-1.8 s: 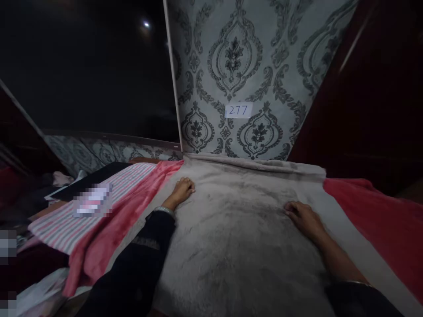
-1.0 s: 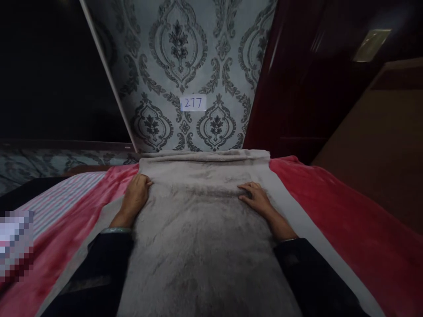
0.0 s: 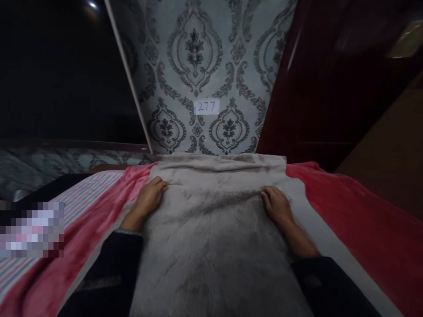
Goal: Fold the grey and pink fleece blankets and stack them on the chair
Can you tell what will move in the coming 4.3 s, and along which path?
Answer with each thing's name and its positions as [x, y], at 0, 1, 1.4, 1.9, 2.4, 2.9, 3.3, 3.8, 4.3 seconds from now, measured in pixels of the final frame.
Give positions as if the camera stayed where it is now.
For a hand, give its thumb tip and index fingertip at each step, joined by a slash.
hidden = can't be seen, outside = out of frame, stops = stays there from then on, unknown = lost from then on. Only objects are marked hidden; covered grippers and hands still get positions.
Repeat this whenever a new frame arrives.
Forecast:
left hand: [167, 187]/[169, 188] [148, 199]/[142, 203] [145, 198]/[146, 194] [151, 200]/[143, 202] [135, 186]/[137, 186] [178, 201]/[179, 196] [172, 188]/[169, 193] [171, 187]/[169, 189] [164, 193]/[162, 196]
right hand: [263, 193]/[259, 192] [260, 204]/[260, 204] [260, 204]/[259, 204] [260, 204]/[259, 204] [259, 203]/[259, 203] [259, 200]/[257, 201] [260, 198]/[256, 195] [273, 199]/[270, 192] [276, 195]/[271, 195]

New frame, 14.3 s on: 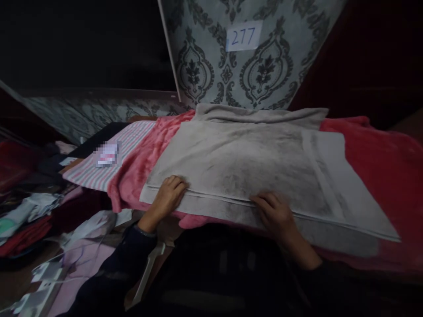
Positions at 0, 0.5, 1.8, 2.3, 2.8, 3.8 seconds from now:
grey fleece blanket: [250, 163] [243, 162] [244, 160] [248, 164] [252, 167] [240, 164]
left hand: [186, 189]/[189, 188] [185, 190]/[189, 189] [212, 190]/[217, 191] [213, 194]/[218, 194] [208, 198]/[212, 196] [204, 169]/[202, 154]
right hand: [260, 203]/[249, 200] [260, 203]/[251, 201] [356, 226]/[339, 203] [280, 207]/[265, 192] [271, 212]/[262, 200] [255, 172]/[257, 157]

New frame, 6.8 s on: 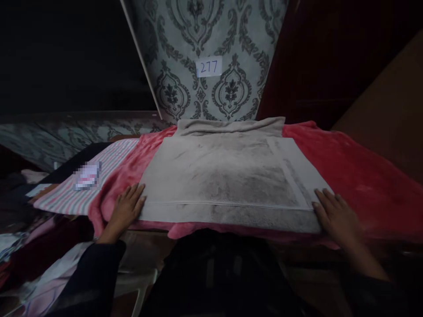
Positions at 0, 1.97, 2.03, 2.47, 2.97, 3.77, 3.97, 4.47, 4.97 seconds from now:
grey fleece blanket: [223, 171] [226, 172] [225, 173] [229, 171] [241, 171] [241, 173] [238, 171] [242, 170] [251, 170]
left hand: [143, 198]/[144, 187] [143, 188]/[142, 184] [143, 187]/[141, 184] [154, 157]/[155, 153] unknown

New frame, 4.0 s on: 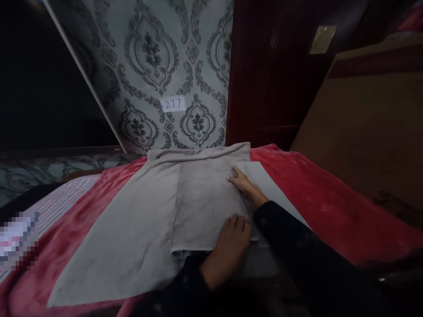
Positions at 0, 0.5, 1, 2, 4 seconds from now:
grey fleece blanket: [218, 201] [222, 200] [230, 199] [224, 203] [224, 211]
left hand: [245, 235]/[248, 230] [242, 243]/[247, 234] [184, 248]/[180, 222] [181, 227]/[175, 215] [159, 245]/[169, 229]
right hand: [227, 179]/[230, 168] [230, 186]/[234, 170] [236, 202]/[240, 185] [226, 178]/[230, 167] [181, 173]/[181, 164]

